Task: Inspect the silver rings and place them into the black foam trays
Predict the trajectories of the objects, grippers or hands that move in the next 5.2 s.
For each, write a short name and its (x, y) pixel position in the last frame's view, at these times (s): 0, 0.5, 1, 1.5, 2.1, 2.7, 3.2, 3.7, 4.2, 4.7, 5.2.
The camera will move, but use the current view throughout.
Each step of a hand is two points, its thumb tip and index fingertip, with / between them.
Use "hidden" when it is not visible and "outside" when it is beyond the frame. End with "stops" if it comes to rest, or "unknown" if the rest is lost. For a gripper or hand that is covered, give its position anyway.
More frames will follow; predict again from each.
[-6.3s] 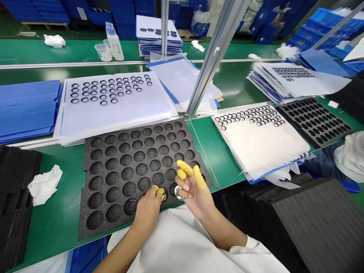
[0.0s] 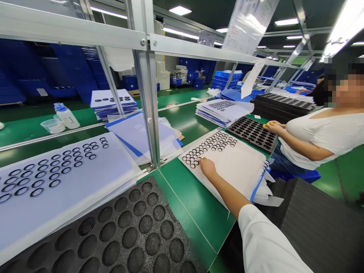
black foam tray: (108, 241) (108, 241) (108, 241) (108, 241) (108, 241) outside outside outside stops
white liner sheet with rows of rings: (57, 182) (57, 182) (64, 171) (55, 165) (53, 184) (49, 193) (49, 193) (49, 193) (61, 188) (66, 183) (50, 186)
right hand: (197, 166)/(199, 162) (178, 159)/(177, 162) unknown

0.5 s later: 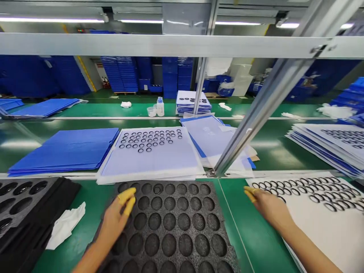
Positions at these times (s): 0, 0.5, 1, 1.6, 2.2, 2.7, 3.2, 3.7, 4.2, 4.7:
black foam tray: (169, 234) (169, 234) (169, 234) (169, 234) (160, 254) (137, 262) (136, 245) stops
white liner sheet with rows of rings: (152, 150) (152, 150) (152, 144) (150, 157) (147, 161) (147, 161) (147, 161) (150, 161) (152, 159) (149, 158)
left hand: (135, 204)/(137, 194) (126, 164)/(125, 160) (125, 157)/(123, 152) (113, 178)/(115, 171) (117, 201)/(112, 193) (98, 203)/(92, 197) (101, 197)/(90, 180) (122, 180)/(122, 176) (125, 181)/(125, 176) (137, 173)/(137, 168)

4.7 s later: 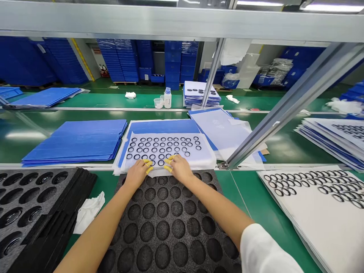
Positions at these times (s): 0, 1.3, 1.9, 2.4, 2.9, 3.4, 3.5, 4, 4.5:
bunch of silver rings: hidden (149, 169) (148, 176) (149, 176) (150, 176) (181, 232) (189, 240) (197, 266) outside
left hand: (152, 166)/(151, 161) (146, 171)/(145, 170) (144, 177)/(146, 177) (147, 179)/(146, 178) (147, 175)/(149, 178) (175, 236)/(176, 235) (181, 248)/(181, 240) (179, 258)/(182, 236) outside/(182, 241)
right hand: (165, 166)/(165, 162) (163, 168)/(163, 167) (164, 167)/(163, 168) (184, 156)/(185, 154) (179, 155)/(182, 152) (191, 235)/(176, 237) (188, 259)/(181, 247) outside (208, 270)/outside

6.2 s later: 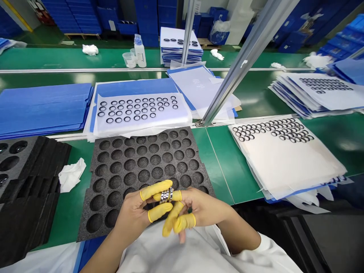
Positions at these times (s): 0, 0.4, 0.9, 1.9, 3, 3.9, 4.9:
bunch of silver rings: (167, 196) (168, 198) (174, 193) (175, 196) (175, 192) (170, 187) (169, 187)
left hand: (169, 207)/(169, 184) (170, 207)/(172, 187) (162, 209)/(164, 175) (174, 207)/(175, 184) (170, 198)/(170, 174) (171, 199)/(168, 175) (171, 195)/(165, 175)
right hand: (173, 225)/(161, 223) (165, 202)/(161, 222) (170, 205)/(159, 213) (176, 214)/(167, 219) (181, 206)/(169, 210) (175, 205)/(166, 194) (174, 206)/(165, 204)

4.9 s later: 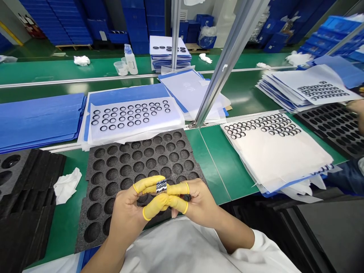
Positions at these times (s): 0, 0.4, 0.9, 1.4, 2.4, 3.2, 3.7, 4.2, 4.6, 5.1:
bunch of silver rings: (162, 187) (161, 187) (161, 189) (162, 191) (168, 192) (164, 190) (165, 192) (165, 195) (168, 196) (168, 189)
left hand: (165, 194)/(158, 176) (162, 193)/(157, 178) (161, 200)/(154, 176) (164, 195)/(157, 174) (170, 198)/(167, 177) (169, 196)/(165, 174) (173, 201)/(168, 175) (170, 207)/(164, 179) (169, 204)/(168, 179) (164, 204)/(157, 178)
right hand: (164, 203)/(158, 203) (164, 203)/(158, 205) (166, 203)/(158, 202) (168, 198)/(155, 197) (176, 183)/(188, 177) (173, 186)/(187, 185) (170, 196)/(165, 199) (170, 201)/(163, 200) (173, 201)/(163, 202) (169, 201)/(162, 202)

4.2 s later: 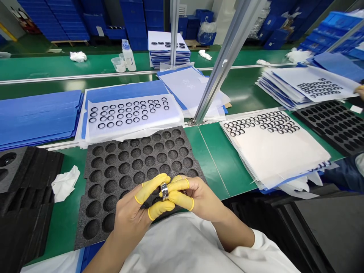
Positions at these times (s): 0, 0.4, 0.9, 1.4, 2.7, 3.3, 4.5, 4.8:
left hand: (169, 203)/(163, 175) (168, 200)/(166, 175) (163, 201)/(156, 175) (162, 202)/(159, 178) (164, 202)/(156, 176) (162, 201)/(153, 176) (149, 189)/(152, 180) (152, 188)/(151, 179)
right hand: (169, 197)/(162, 196) (172, 197)/(162, 198) (167, 197)/(161, 198) (161, 201)/(160, 200) (163, 202)/(156, 195) (165, 198)/(160, 196) (161, 202)/(156, 197) (155, 200)/(152, 198)

